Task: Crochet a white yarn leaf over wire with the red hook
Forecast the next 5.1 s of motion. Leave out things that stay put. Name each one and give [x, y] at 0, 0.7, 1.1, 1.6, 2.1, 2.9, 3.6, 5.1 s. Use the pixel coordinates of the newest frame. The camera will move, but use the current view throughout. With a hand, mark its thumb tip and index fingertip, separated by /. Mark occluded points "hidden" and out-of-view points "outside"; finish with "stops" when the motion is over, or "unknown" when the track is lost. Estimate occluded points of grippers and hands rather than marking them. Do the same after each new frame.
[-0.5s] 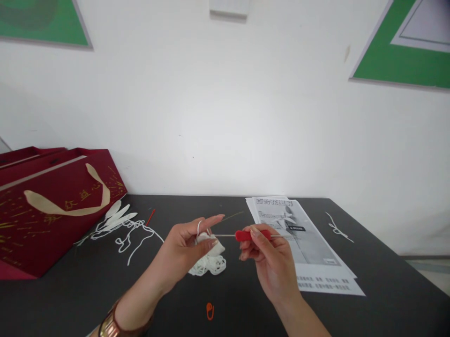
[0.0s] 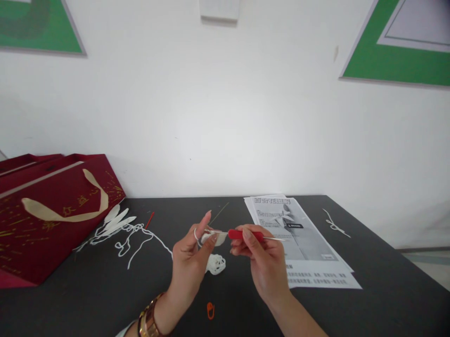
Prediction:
red-handled crochet hook: [243, 235] [250, 246] [252, 245] [242, 235] [238, 235] [235, 235] [236, 235] [231, 236]
white crocheted leaf on wire: [214, 239] [207, 246] [200, 252] [205, 253] [220, 251] hidden hidden hidden
left hand: [217, 236]/[209, 215] [206, 234]/[207, 205] [202, 246]/[210, 210] [214, 250]/[216, 218] [225, 240]/[226, 228] unknown
right hand: [245, 231]/[239, 229] [249, 249]/[243, 245] [257, 247]/[250, 243] [251, 226]/[244, 230] [242, 225]/[234, 233] [241, 225]/[230, 231] [240, 226]/[231, 231] [212, 234]/[207, 237]

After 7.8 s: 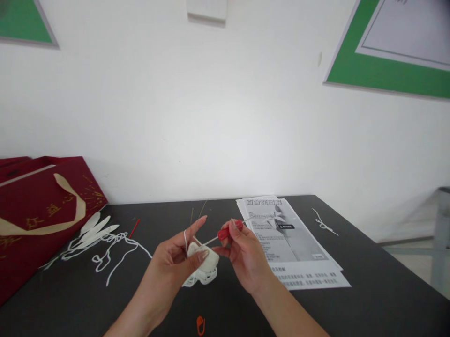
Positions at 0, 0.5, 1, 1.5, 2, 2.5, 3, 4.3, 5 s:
red-handled crochet hook: [229, 230] [237, 232] [238, 232] [230, 230] [213, 246] [220, 237] [242, 236] [239, 285] [231, 268]
white crocheted leaf on wire: [204, 258] [204, 260] [205, 261] [199, 248] [199, 243] [196, 257] [201, 269] [198, 254] [199, 236]
left hand: [208, 248]/[203, 219] [210, 249]/[203, 221] [209, 250]/[204, 221] [204, 241]/[195, 214] [196, 236]/[195, 212] [198, 247]/[197, 217] [206, 259]/[204, 226] [202, 245]/[194, 219] [196, 235]/[188, 208]
right hand: [231, 221]/[225, 228] [238, 223]/[233, 232] [239, 223]/[235, 232] [234, 223]/[229, 227] [220, 260]/[209, 252] [228, 230]/[223, 232] [245, 229]/[238, 239] [225, 279]/[214, 274] [223, 264]/[208, 260]

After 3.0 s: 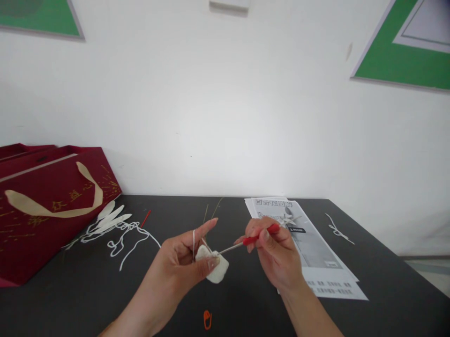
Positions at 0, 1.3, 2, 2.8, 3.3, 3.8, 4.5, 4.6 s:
red-handled crochet hook: [257, 236] [255, 286] [245, 267] [224, 262] [248, 277] [267, 241] [245, 233] [248, 234]
white crocheted leaf on wire: [214, 265] [209, 249] [212, 232] [214, 238] [213, 237] [217, 267] [217, 241] [218, 242]
left hand: [219, 256]/[216, 222] [214, 241]/[206, 214] [209, 230]/[201, 203] [210, 234]/[197, 197] [211, 235]/[207, 203] [219, 262]/[223, 226] [212, 244]/[217, 219] [213, 245]/[218, 219]
right hand: [261, 229]/[253, 238] [239, 278]/[229, 271] [236, 263]/[223, 257] [233, 286]/[214, 270] [238, 270]/[226, 261] [265, 235]/[256, 242] [247, 226]/[239, 228] [247, 227]/[239, 230]

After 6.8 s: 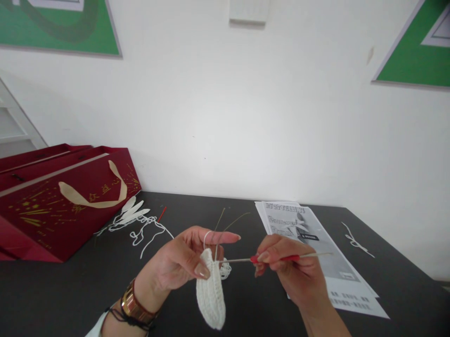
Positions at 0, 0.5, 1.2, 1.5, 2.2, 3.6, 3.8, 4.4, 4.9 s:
red-handled crochet hook: [276, 258] [275, 258] [276, 266] [277, 262] [277, 256] [267, 251] [268, 253] [273, 255] [275, 255]
white crocheted leaf on wire: [211, 292] [208, 296] [212, 288] [208, 295] [216, 279] [214, 254] [212, 253] [211, 251] [209, 262]
left hand: [202, 278]/[235, 239] [202, 280]/[236, 242] [204, 272]/[235, 235] [204, 280]/[237, 241] [219, 269]/[235, 237] [225, 245]/[224, 216] [225, 244]/[224, 215] [225, 248]/[223, 216] [220, 258]/[229, 224]
right hand: [273, 263]/[267, 262] [272, 261]/[266, 261] [271, 268]/[266, 272] [273, 267]/[267, 265] [276, 259]/[269, 257] [262, 253]/[259, 248] [262, 255]/[259, 250] [269, 256]/[266, 249] [271, 256]/[268, 251]

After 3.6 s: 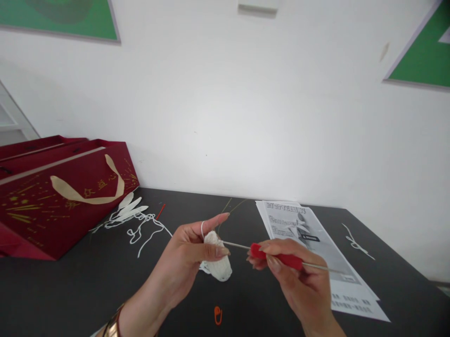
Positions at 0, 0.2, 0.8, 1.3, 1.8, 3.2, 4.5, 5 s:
red-handled crochet hook: [276, 256] [276, 259] [282, 261] [284, 262] [285, 257] [261, 236] [269, 251] [272, 243]
white crocheted leaf on wire: [217, 257] [216, 256] [214, 254] [212, 266] [215, 266] [232, 248] [231, 244] [228, 259]
left hand: [230, 248]/[228, 217] [230, 247]/[228, 216] [230, 251]/[227, 217] [224, 262]/[233, 225] [229, 269]/[235, 228] [234, 244]/[237, 236] [228, 238]/[228, 210] [226, 251]/[231, 221]
right hand: [270, 258]/[266, 253] [270, 261]/[267, 255] [278, 261]/[274, 254] [280, 262]/[276, 257] [283, 252]/[277, 254] [264, 226]/[256, 233] [260, 249]/[255, 245] [272, 240]/[267, 238]

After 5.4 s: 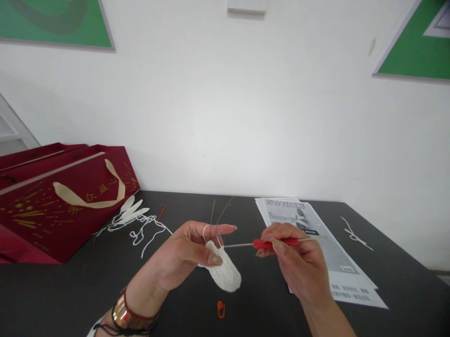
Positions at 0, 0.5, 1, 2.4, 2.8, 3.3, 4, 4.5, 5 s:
red-handled crochet hook: [274, 243] [279, 247] [276, 239] [269, 231] [279, 236] [278, 239] [252, 249] [254, 252] [251, 238]
white crocheted leaf on wire: [224, 269] [222, 276] [222, 271] [233, 259] [232, 258] [232, 254] [254, 295] [248, 286] [231, 261]
left hand: [219, 261]/[232, 230] [219, 268]/[234, 240] [225, 268]/[235, 246] [243, 251]/[242, 230] [243, 251]/[242, 231] [241, 247]/[240, 227] [227, 267]/[229, 285] [229, 261]/[231, 275] [242, 252]/[239, 217]
right hand: [273, 240]/[272, 240] [279, 245]/[277, 243] [275, 232]/[272, 240] [274, 221]/[267, 230] [283, 231]/[276, 235] [280, 233]/[273, 237] [249, 232]/[250, 244] [250, 235]/[252, 247] [253, 222]/[250, 233]

